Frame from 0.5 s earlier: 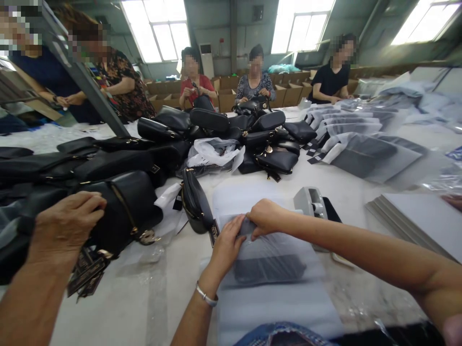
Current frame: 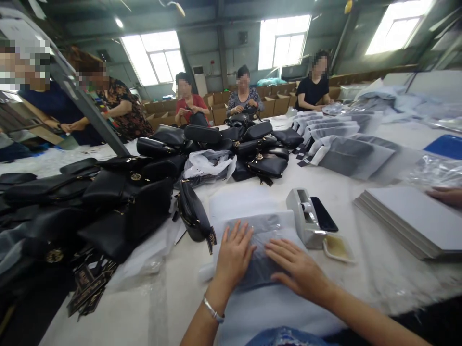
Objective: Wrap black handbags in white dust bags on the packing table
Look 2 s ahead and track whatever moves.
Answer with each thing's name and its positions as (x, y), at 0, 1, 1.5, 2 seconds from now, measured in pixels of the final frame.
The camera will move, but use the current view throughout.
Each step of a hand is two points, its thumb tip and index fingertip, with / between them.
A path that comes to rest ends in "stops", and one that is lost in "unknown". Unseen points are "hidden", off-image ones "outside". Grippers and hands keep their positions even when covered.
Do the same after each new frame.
black handbag wrapped in white dust bag: (258, 250) (250, 194) (334, 159) (334, 159)
black handbag with gold zipper: (194, 211) (194, 211) (194, 211) (203, 210)
right hand: (275, 269)/(265, 250) (270, 200)/(260, 194) unknown

